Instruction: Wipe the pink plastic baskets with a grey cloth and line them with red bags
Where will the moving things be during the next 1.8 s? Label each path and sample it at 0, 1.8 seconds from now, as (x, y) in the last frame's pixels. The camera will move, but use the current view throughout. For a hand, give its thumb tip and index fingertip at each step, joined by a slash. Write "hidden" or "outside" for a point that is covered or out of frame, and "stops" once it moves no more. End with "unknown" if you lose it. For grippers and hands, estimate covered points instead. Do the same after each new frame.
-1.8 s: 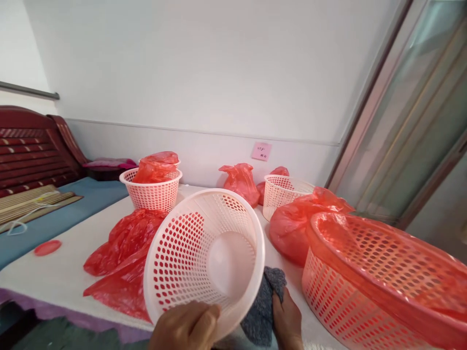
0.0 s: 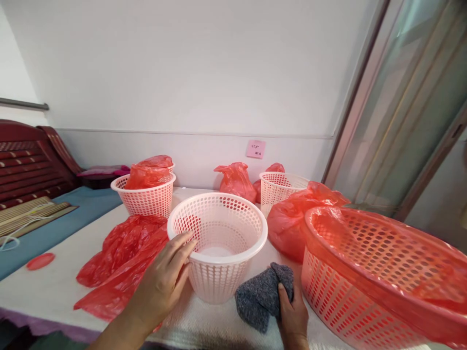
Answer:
pink plastic basket: (217, 243) (228, 242)
red plastic bag: (118, 290) (140, 270)
left hand: (185, 262)/(197, 243) (144, 299)/(160, 288)
right hand: (283, 283)/(284, 279) (274, 290)/(285, 283)

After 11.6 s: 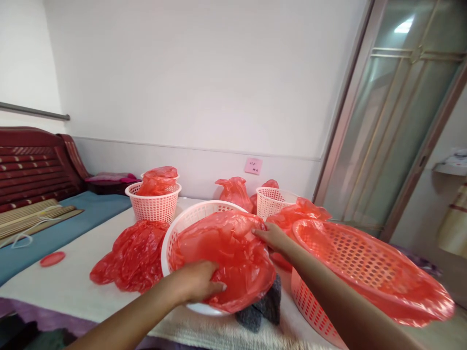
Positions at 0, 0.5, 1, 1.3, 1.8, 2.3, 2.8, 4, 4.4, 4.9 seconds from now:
pink plastic basket: (212, 259) (217, 268) (216, 279) (216, 279) (212, 279) (213, 279) (208, 284) (221, 292) (223, 290) (221, 282)
red plastic bag: (226, 258) (235, 275) (229, 284) (226, 295) (221, 301) (222, 299) (218, 290) (232, 287) (233, 280) (234, 263)
left hand: (222, 283)/(216, 279) (219, 233)/(221, 233) (220, 223)/(219, 221) (221, 257)/(208, 258) (238, 249)/(230, 256) (226, 256)/(225, 262) (203, 227)/(207, 228) (212, 209)/(205, 216) (210, 206)/(205, 212) (185, 207)/(183, 219)
right hand: (254, 231)/(255, 235) (263, 239)/(258, 236) (257, 240)/(254, 236) (259, 242)/(259, 242) (258, 245)/(258, 246) (258, 246)/(259, 247) (252, 246)/(252, 244) (260, 226)/(256, 228) (259, 224)/(255, 222) (257, 220)/(254, 220)

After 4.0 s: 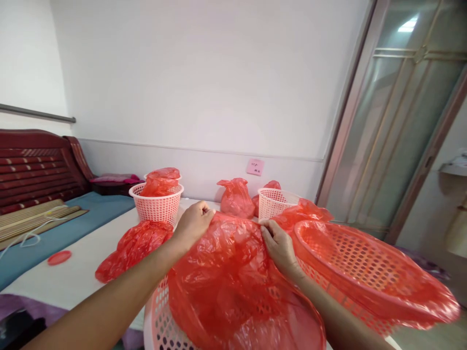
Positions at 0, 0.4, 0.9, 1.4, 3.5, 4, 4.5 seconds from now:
pink plastic basket: (223, 292) (225, 290) (221, 280) (221, 277) (228, 268) stops
red plastic bag: (233, 287) (235, 280) (235, 263) (235, 257) (233, 244) (233, 242) (236, 245)
left hand: (214, 210)/(208, 217) (212, 207)/(208, 213) (188, 207)/(186, 220) (186, 218)/(180, 223) (186, 219)/(186, 216) (220, 229)/(233, 210) (242, 234)/(249, 233)

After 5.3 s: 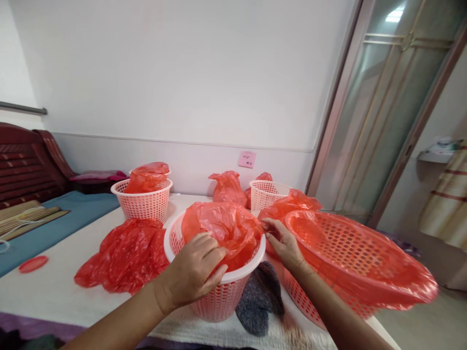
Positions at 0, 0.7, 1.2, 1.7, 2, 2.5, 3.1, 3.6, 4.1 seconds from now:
left hand: (224, 264)/(228, 257) (219, 266)/(226, 263) (218, 268)/(226, 264) (202, 277)/(211, 274) (191, 275)/(203, 272) (190, 277)/(201, 272) (191, 278)/(202, 271) (193, 280)/(205, 274) (187, 257)/(190, 254)
right hand: (266, 233)/(261, 222) (272, 237)/(270, 240) (271, 239)/(264, 239) (274, 254)/(269, 255) (273, 258)/(266, 258) (268, 238)/(270, 250) (275, 244)/(278, 244) (277, 230)/(278, 235) (268, 236)/(268, 226)

